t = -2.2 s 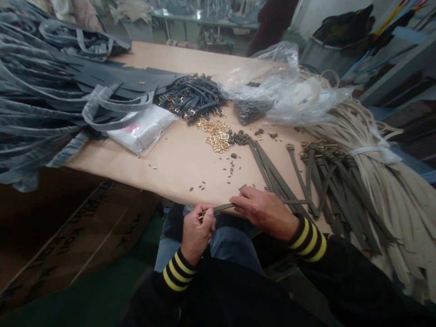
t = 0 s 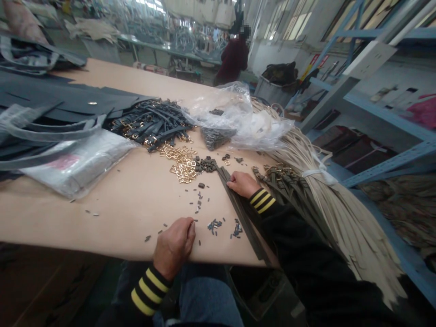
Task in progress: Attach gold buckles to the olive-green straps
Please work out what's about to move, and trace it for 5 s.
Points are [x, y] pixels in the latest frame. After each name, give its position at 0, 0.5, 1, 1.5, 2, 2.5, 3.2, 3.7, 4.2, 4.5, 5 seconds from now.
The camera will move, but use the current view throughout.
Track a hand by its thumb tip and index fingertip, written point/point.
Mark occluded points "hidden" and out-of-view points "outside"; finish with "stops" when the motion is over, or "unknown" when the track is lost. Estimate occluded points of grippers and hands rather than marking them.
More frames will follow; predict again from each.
olive-green strap: [244, 213] [205, 268] [187, 300] [188, 294] [187, 287] [184, 281] [182, 284] [183, 291] [188, 304] [184, 299] [184, 303]
left hand: [193, 226]/[194, 225] [185, 238]/[183, 251] [183, 276]/[174, 291] [182, 303]/[191, 293] [182, 296]/[185, 300] [180, 299]/[181, 293] [183, 300]/[184, 301] [172, 291]/[174, 285] [174, 278]/[172, 285] [172, 281]/[172, 282] [171, 273]/[175, 289]
right hand: [229, 183]/[231, 183] [206, 272]/[211, 272] [187, 306]/[189, 296] [186, 307]/[189, 300] [185, 303]/[188, 295] [184, 296]/[188, 288] [182, 300]/[185, 292] [184, 301]/[185, 291] [183, 305]/[177, 301] [180, 315]/[175, 322] [182, 306]/[180, 316]

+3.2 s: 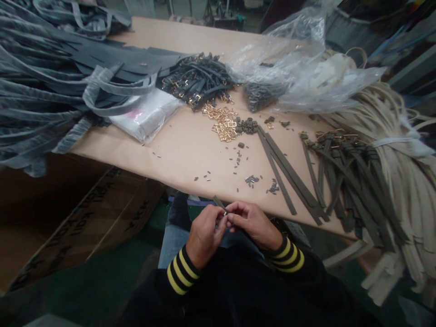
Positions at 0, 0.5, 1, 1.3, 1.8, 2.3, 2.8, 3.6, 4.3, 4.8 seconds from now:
olive-green strap: [223, 209] [225, 214] [227, 222] [225, 219] [225, 221] [229, 222] [237, 231] [265, 197] [251, 178] [246, 186]
olive-green keeper loop: hidden hidden hidden hidden hidden hidden hidden [243, 134] [239, 171] [236, 180]
left hand: [225, 218]/[225, 220] [217, 211]/[217, 209] [216, 205]/[214, 210] [216, 205]/[215, 207] [215, 201]/[217, 213] [219, 199]/[218, 206] [220, 198]/[219, 206] [243, 142]/[245, 146] [241, 171]/[234, 175] [237, 181]/[231, 184]
right hand: [225, 217]/[226, 215] [227, 217]/[225, 214] [226, 220]/[219, 220] [223, 226]/[218, 230] [225, 220]/[221, 228] [228, 217]/[219, 222] [228, 218]/[218, 219] [254, 172]/[248, 181] [252, 180]/[251, 192] [248, 190]/[253, 203]

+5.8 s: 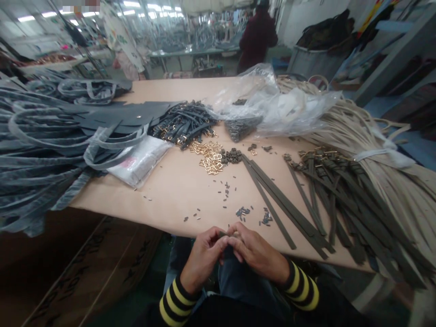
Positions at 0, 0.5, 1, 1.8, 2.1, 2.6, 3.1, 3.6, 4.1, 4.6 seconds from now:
olive-green strap: [230, 236] [234, 221] [235, 209] [240, 228] [235, 237] [237, 244] [239, 246] [241, 245] [239, 251] [233, 267]
gold buckle: hidden hidden hidden [219, 226] [219, 241] [222, 255] [223, 254] [224, 253] [223, 265] [222, 267]
olive-green keeper loop: [227, 236] [234, 221] [237, 211] hidden hidden hidden hidden hidden hidden hidden
left hand: [230, 236]/[230, 244] [222, 208]/[222, 220] unknown
right hand: [229, 239]/[228, 241] [236, 225]/[235, 231] [236, 213]/[237, 222] [236, 235]/[239, 244] [226, 247]/[229, 249] [226, 253]/[225, 251] [225, 254]/[223, 251] [227, 254]/[226, 252] [228, 257]/[227, 253] [237, 265]/[241, 270]

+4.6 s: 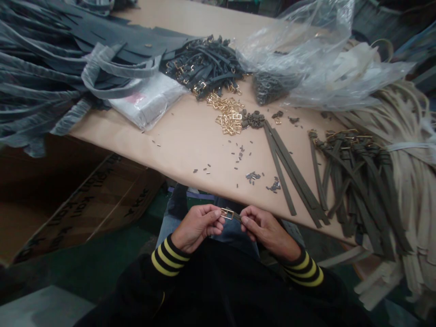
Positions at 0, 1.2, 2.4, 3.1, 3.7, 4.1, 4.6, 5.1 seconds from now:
olive-green strap: [236, 216] [231, 222] [226, 219] [225, 217] [232, 234] [233, 232] stops
gold buckle: [227, 213] [233, 224] [232, 222] [229, 219] [231, 233] [226, 235] stops
left hand: [226, 212]/[223, 216] [231, 218]/[228, 220] [232, 217]/[224, 215] [226, 219]/[229, 222] [228, 234]/[229, 236] [225, 237]/[223, 239] [225, 234]/[223, 235] [226, 234]/[221, 229]
right hand: [240, 215]/[242, 220] [235, 224]/[236, 224] [232, 222]/[230, 222] [228, 219]/[229, 227] [228, 234]/[231, 240] [226, 236]/[226, 241] stops

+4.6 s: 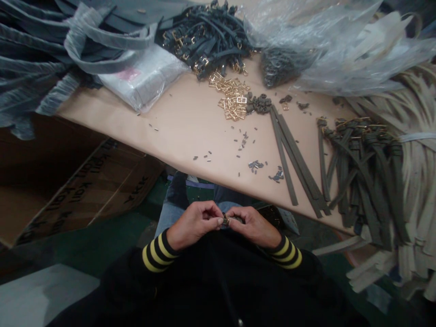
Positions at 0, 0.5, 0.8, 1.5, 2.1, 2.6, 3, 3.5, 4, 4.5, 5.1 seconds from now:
olive-green strap: [234, 219] [235, 220] [234, 225] [232, 221] [232, 219] [244, 177] [245, 156] [244, 153] [245, 154] [255, 157] [265, 170]
gold buckle: [225, 221] [225, 220] [224, 224] [223, 223] [225, 219] [215, 185] [214, 170] [213, 169] [214, 170] [223, 178] [227, 187]
olive-green keeper loop: hidden hidden hidden hidden hidden hidden hidden [245, 104] [251, 114] [237, 175] [238, 185]
left hand: [225, 222]/[223, 222] [226, 222]/[221, 217] [225, 229]/[221, 217] [226, 223]/[217, 215] [231, 218]/[224, 213] [223, 181]/[217, 191] [216, 166]/[212, 179] [216, 164]/[212, 177] [216, 166]/[212, 176] [226, 176]/[220, 184] [230, 185]/[225, 195]
right hand: [227, 222]/[225, 227] [227, 224]/[225, 229] [226, 228]/[223, 233] [228, 227]/[230, 230] [234, 222]/[230, 223] [231, 184]/[224, 182] [243, 130]/[237, 130] [249, 110]/[244, 110] [254, 118]/[253, 123] [238, 179]/[233, 178] [243, 188]/[238, 185]

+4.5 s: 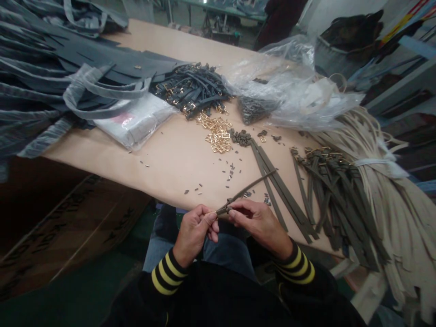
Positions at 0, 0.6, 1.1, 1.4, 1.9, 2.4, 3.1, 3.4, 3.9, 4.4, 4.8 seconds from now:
olive-green strap: [244, 192] [254, 204] [253, 201] [256, 204] [255, 199] stops
gold buckle: [215, 214] [220, 224] [221, 221] [220, 221] [219, 217] [219, 215] [219, 212] [220, 212] [220, 213] stops
olive-green keeper loop: [229, 202] hidden hidden hidden [235, 208] [235, 205] [236, 203] [235, 203] [235, 204] [235, 205] [233, 209]
olive-green keeper loop: [229, 210] [231, 221] [231, 220] [232, 220] [240, 211] [253, 199] [249, 199] [248, 199] [246, 200] [243, 208] [236, 211]
left hand: [218, 212]/[213, 220] [222, 222]/[219, 233] [223, 220]/[219, 230] [224, 218]/[219, 228] [221, 214]/[217, 223] [221, 211]/[217, 221] [222, 210]/[217, 218] [223, 210]/[218, 219] [223, 209]/[217, 218] [224, 210]/[219, 219] [223, 214]/[219, 222]
right hand: [231, 214]/[225, 213] [235, 223]/[230, 221] [235, 221]/[226, 215] [236, 222]/[228, 210] [242, 214]/[237, 205] [258, 198]/[253, 193] [252, 198]/[250, 194] [250, 197]/[249, 196] [246, 199]/[246, 198] [242, 210]/[239, 209] [236, 210]/[232, 209]

